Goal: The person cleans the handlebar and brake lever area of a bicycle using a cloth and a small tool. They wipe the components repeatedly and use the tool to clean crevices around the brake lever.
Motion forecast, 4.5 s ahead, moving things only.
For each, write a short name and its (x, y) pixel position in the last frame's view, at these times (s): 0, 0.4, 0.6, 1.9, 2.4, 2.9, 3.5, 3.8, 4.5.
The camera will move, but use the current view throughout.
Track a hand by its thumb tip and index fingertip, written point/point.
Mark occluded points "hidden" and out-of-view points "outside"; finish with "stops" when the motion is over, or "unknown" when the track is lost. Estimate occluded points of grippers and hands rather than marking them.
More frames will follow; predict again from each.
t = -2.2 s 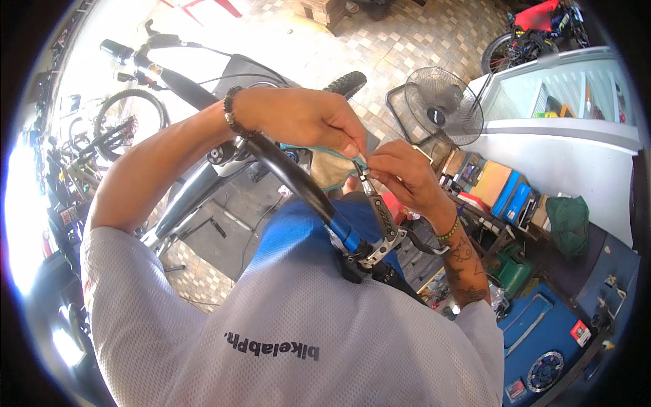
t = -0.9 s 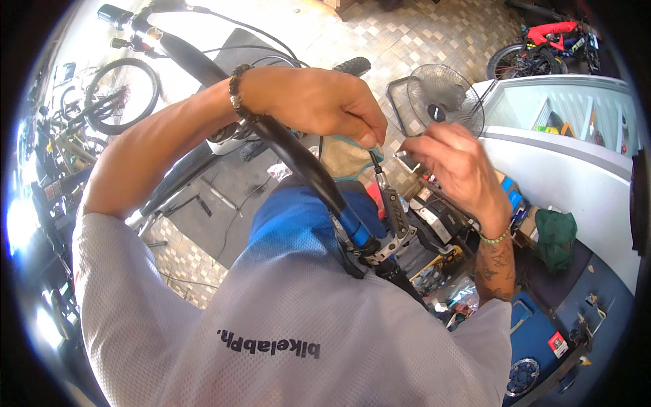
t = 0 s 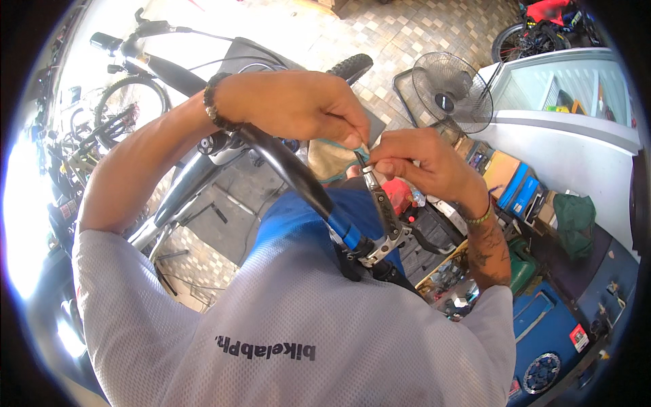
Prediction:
beige cloth with teal trim: (332, 160) (334, 158) (338, 156) (339, 162) (345, 164) (344, 167) (347, 156) (344, 169) (487, 216)
small silver wrench: (372, 166) hidden hidden hidden hidden hidden (432, 143) (467, 143) hidden
left hand: (355, 150)/(356, 144) (360, 146)/(363, 142) (362, 142)/(365, 136) (360, 153)/(359, 146) (365, 151)/(368, 142) (368, 150)/(373, 140) (362, 153)/(367, 145) (377, 151)/(367, 140) (227, 61)/(228, 62)
right hand: (376, 172)/(369, 166) (381, 163)/(383, 164) (386, 168)/(390, 160) (375, 159)/(372, 167) (379, 159)/(384, 162) (389, 155)/(393, 150) (420, 126)/(436, 134) (474, 126)/(474, 143) (498, 216)/(496, 208)

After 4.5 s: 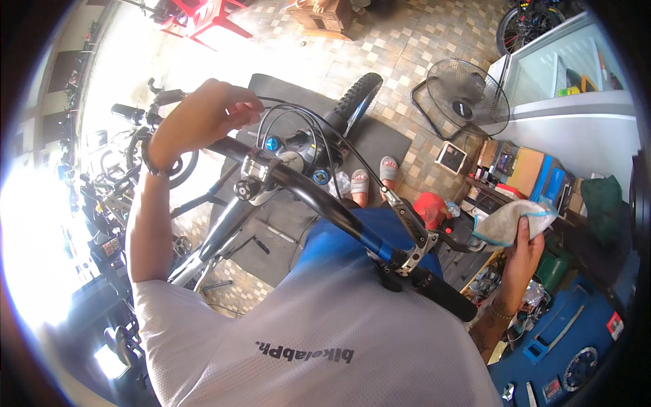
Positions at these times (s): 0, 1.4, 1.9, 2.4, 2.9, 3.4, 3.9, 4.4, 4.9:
beige cloth with teal trim: (512, 222) (297, 108) (397, 151) (476, 254) (477, 247) (495, 318) (433, 247) (324, 276) (322, 320)
black and white bicycle: (254, 185) (271, 173) (252, 186) stops
left hand: (252, 112)/(252, 112) (249, 128)/(266, 109) (319, 131)/(334, 110) (370, 176)/(375, 164) (367, 147)/(386, 132) (315, 362)/(376, 328) (350, 343)/(376, 324) (304, 341)/(311, 331) (319, 353)/(326, 351)
right hand: (522, 221)/(521, 213) (294, 105)/(298, 94) (402, 155)/(400, 133) (497, 267)/(497, 259) (506, 271)/(507, 252) (455, 344)/(487, 331) (368, 344)/(402, 304) (353, 360)/(367, 350) (356, 383)/(359, 379)

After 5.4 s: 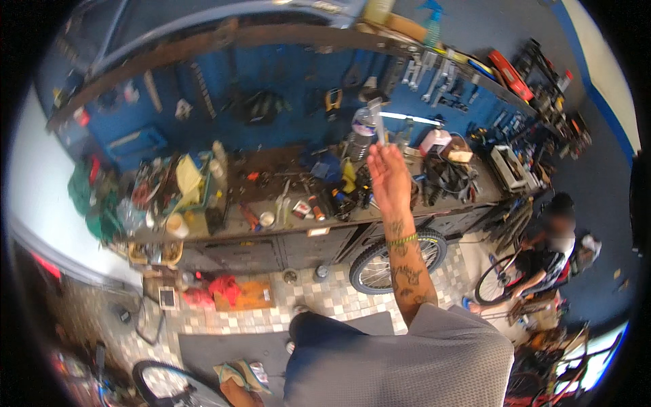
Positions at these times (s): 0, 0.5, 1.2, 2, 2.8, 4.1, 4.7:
beige cloth with teal trim: (240, 376) (259, 293) (322, 251) (404, 183) stops
small silver wrench: (378, 122) (462, 76) stops
left hand: (224, 374)/(233, 371) (253, 286)/(253, 281) (339, 242)/(327, 231) (324, 289)/(320, 283) (350, 261)/(346, 255) (369, 217)/(365, 208) (356, 222)/(356, 216)
right hand: (384, 151)/(385, 147) (458, 90)/(457, 87) (403, 174)/(396, 168) (378, 208)/(379, 200) (365, 204)/(368, 198) (375, 220)/(367, 205) (386, 216)/(378, 203)

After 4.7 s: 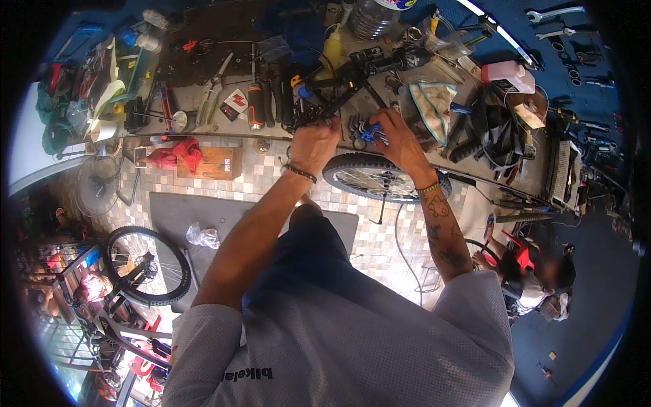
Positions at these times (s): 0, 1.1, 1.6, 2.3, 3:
hex key set in blue holder: (372, 133) (389, 129) (403, 141) (372, 134) (360, 157)
left hand: (330, 132)/(333, 122) (330, 146)/(327, 134) (324, 145)/(325, 135) (355, 151)/(362, 129) (331, 136)/(337, 125)
right hand: (379, 141)/(374, 119) (377, 140)/(395, 116) (380, 148)/(406, 124) (365, 141)/(383, 103) (361, 150)/(375, 112)

